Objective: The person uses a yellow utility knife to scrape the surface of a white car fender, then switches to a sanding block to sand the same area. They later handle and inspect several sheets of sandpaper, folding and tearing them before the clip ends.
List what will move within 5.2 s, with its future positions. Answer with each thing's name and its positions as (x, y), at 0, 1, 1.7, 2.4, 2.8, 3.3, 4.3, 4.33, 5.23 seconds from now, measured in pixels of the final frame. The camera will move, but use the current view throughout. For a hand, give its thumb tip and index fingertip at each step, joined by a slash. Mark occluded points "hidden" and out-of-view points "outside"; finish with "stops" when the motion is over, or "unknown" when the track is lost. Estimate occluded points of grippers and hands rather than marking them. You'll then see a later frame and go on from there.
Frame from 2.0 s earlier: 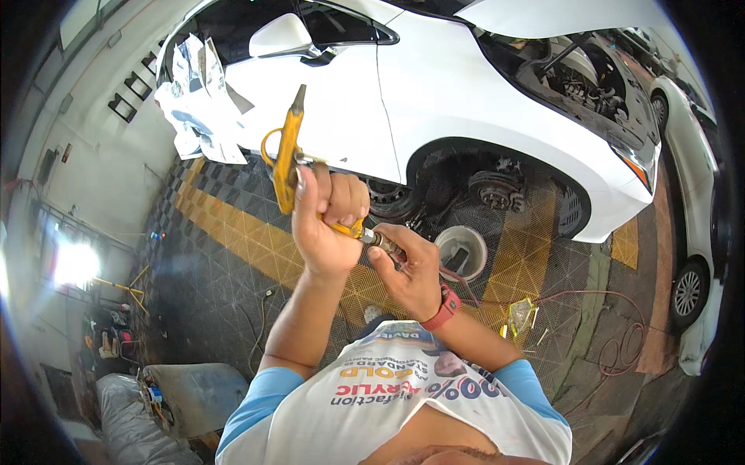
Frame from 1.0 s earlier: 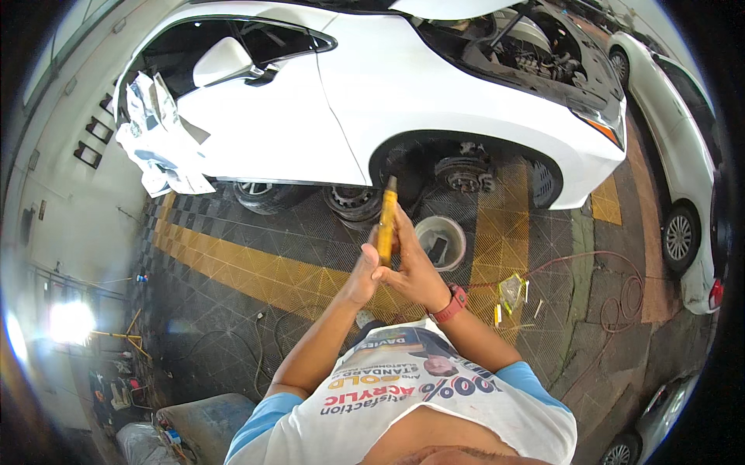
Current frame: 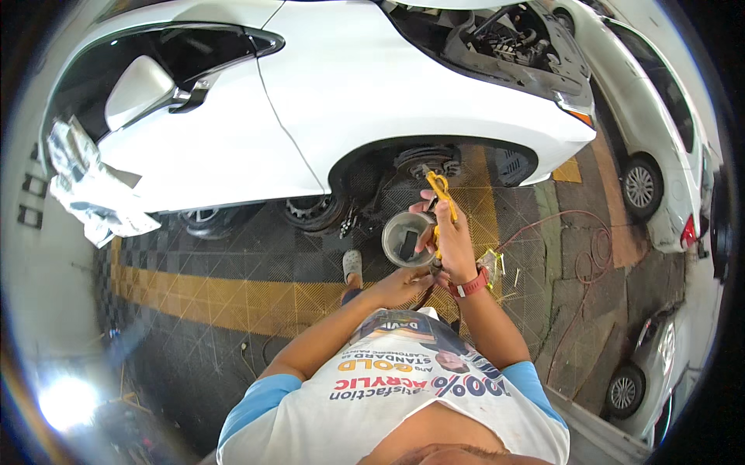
yellow air blow gun: (442, 195) (421, 137) (420, 109) (392, 42) (343, 24) (419, 25) (388, 64) (397, 64) (368, 67)
red air hose: (428, 291) (400, 225) (416, 222) (392, 172) (374, 155) (415, 163) (401, 180) stops
left hand: (432, 283)/(436, 281) (381, 135)/(388, 106) (394, 141)/(409, 107) (374, 75)/(374, 43) (311, 34)/(297, 8) (395, 43)/(388, 13) (356, 72)/(332, 38) (366, 73)/(342, 38) (313, 62)/(300, 33)
right hand: (448, 199)/(427, 196) (410, 139)/(400, 153) (414, 103)/(405, 122) (381, 32)/(377, 63) (336, 10)/(331, 47) (417, 13)/(403, 43) (380, 59)/(376, 85) (387, 60)/(381, 85) (354, 64)/(357, 94)

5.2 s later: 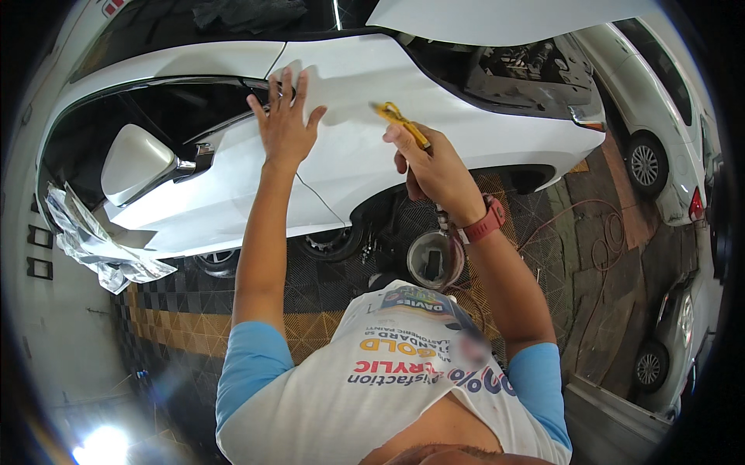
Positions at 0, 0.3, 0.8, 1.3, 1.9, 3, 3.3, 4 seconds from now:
yellow air blow gun: (403, 124) (383, 154) (388, 148) (448, 170) (458, 189) (428, 222) (425, 225) (433, 226)
red air hose: (452, 258) (447, 264) (440, 265) (464, 279) (474, 292) (528, 236) stops
left hand: (325, 105)/(305, 72) (348, 143)/(316, 110) (296, 139)/(264, 117) (400, 147)/(377, 109) (405, 163)/(393, 123) (341, 192)/(321, 165) (371, 190)/(335, 167) (319, 199)/(286, 185)
right hand: (390, 127)/(390, 154) (374, 155)/(380, 180) (379, 151)/(384, 177) (442, 173)/(433, 188) (452, 195)/(447, 213) (422, 229)/(418, 239) (419, 233)/(421, 245) (427, 233)/(429, 247)

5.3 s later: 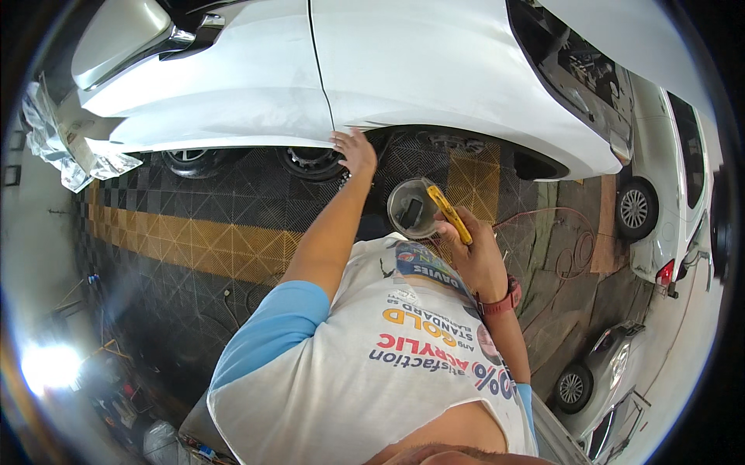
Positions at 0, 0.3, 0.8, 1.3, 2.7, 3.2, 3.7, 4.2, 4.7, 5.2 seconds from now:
yellow air blow gun: (447, 210) (440, 207) (436, 207) (487, 198) (559, 191) (542, 142) (539, 110) (529, 141) (517, 163) (517, 169)
red air hose: (518, 214) (515, 216) (519, 216) (549, 226) (506, 292) (506, 281) (509, 264) (506, 273) (490, 282) (488, 286)
left hand: (362, 124)/(336, 128) (410, 116)/(371, 103) (368, 97)/(334, 95) (425, 124)/(402, 87) (514, 141)/(540, 121) (430, 33)/outside (481, 42)/(496, 12) (389, 7)/outside (478, 105)/(509, 77) (376, 91)/(422, 61)
right hand: (436, 225)/(442, 223) (428, 222)/(434, 220) (424, 222)/(432, 224) (478, 208)/(472, 213) (555, 193)/(533, 199) (541, 140)/(514, 161) (535, 108)/(506, 125) (523, 140)/(498, 159) (517, 166)/(490, 171) (517, 174)/(492, 178)

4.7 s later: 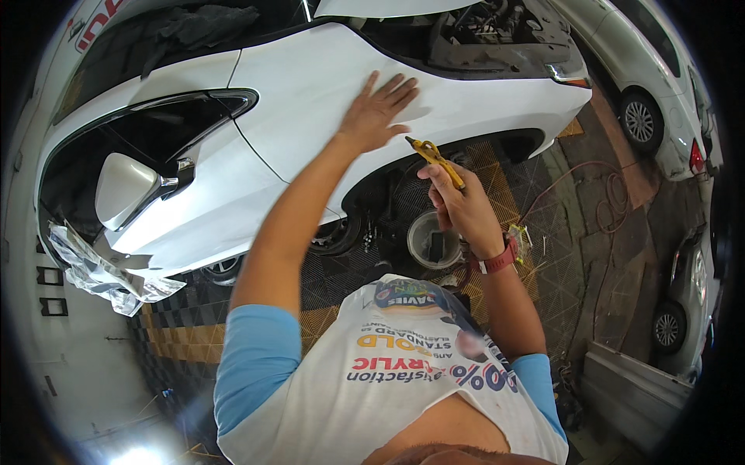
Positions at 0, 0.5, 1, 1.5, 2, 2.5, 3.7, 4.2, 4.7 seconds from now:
yellow air blow gun: (436, 162) (445, 166) (453, 171) (453, 168) (533, 160) (534, 164) (561, 86) (463, 96) (486, 120)
red air hose: (466, 277) (471, 281) (475, 280) (476, 283) (503, 275) (519, 279) (550, 220) (508, 228) (499, 247)
left hand: (407, 128)/(417, 89) (324, 163)/(342, 122) (381, 150)/(408, 112) (332, 164)/(353, 124) (434, 132)/(458, 100) (444, 162)/(462, 129) (351, 288)/(341, 287) (392, 208)/(386, 180) (371, 98)/(367, 61)
right hand: (432, 164)/(422, 181) (441, 170)/(430, 185) (447, 175)/(437, 190) (446, 171)/(441, 191) (526, 156)/(515, 174) (529, 160)/(518, 179) (554, 76)/(544, 98) (454, 95)/(456, 124) (476, 115)/(467, 137)

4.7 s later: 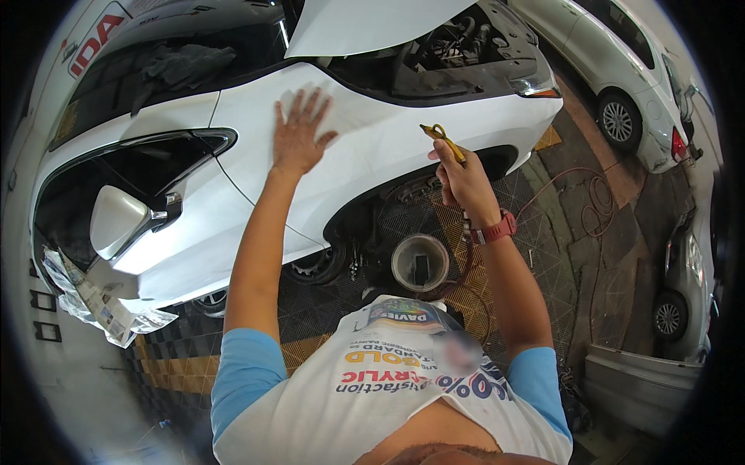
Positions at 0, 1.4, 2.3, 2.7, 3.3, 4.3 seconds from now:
yellow air blow gun: (445, 143) (360, 136) (392, 132) (355, 147) (354, 165) (395, 168)
red air hose: (468, 263) (433, 267) (439, 257) (419, 265) (413, 271) (426, 281)
left hand: (339, 132)/(333, 97) (286, 105)/(283, 75) (244, 113)/(218, 91) (379, 130)/(374, 93) (381, 141)/(354, 102) (272, 167)/(241, 147)
right hand: (433, 140)/(429, 161) (348, 143)/(364, 170) (382, 138)/(386, 161) (345, 155)/(357, 175) (349, 171)/(350, 187) (389, 173)/(386, 190)

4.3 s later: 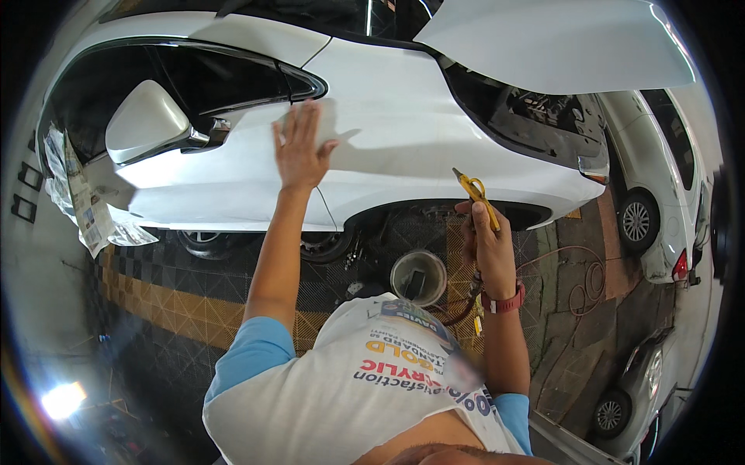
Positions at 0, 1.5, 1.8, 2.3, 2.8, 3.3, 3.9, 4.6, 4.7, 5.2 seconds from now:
yellow air blow gun: (478, 198) (420, 132) (419, 144) (435, 148) (472, 170) (430, 167) (421, 176) (386, 188) (430, 187) (499, 226)
red air hose: (466, 312) (426, 261) (430, 277) (443, 283) (461, 294) (444, 297) (427, 291) (424, 296) (440, 299) (469, 320)
left hand: (342, 137)/(318, 103) (355, 100)/(338, 60) (395, 142)/(401, 99) (386, 102)/(373, 56) (431, 114)/(439, 71) (368, 104)/(369, 64) (468, 170)/(471, 129) (373, 153)/(364, 109) (324, 144)/(303, 106) (463, 178)/(478, 140)
right hand: (476, 201)/(458, 212) (412, 130)/(397, 153) (413, 141)/(400, 165) (431, 145)/(410, 168) (472, 169)/(448, 187) (423, 169)/(412, 192) (420, 176)/(403, 192) (378, 193)/(371, 209) (423, 190)/(413, 203) (499, 228)/(476, 233)

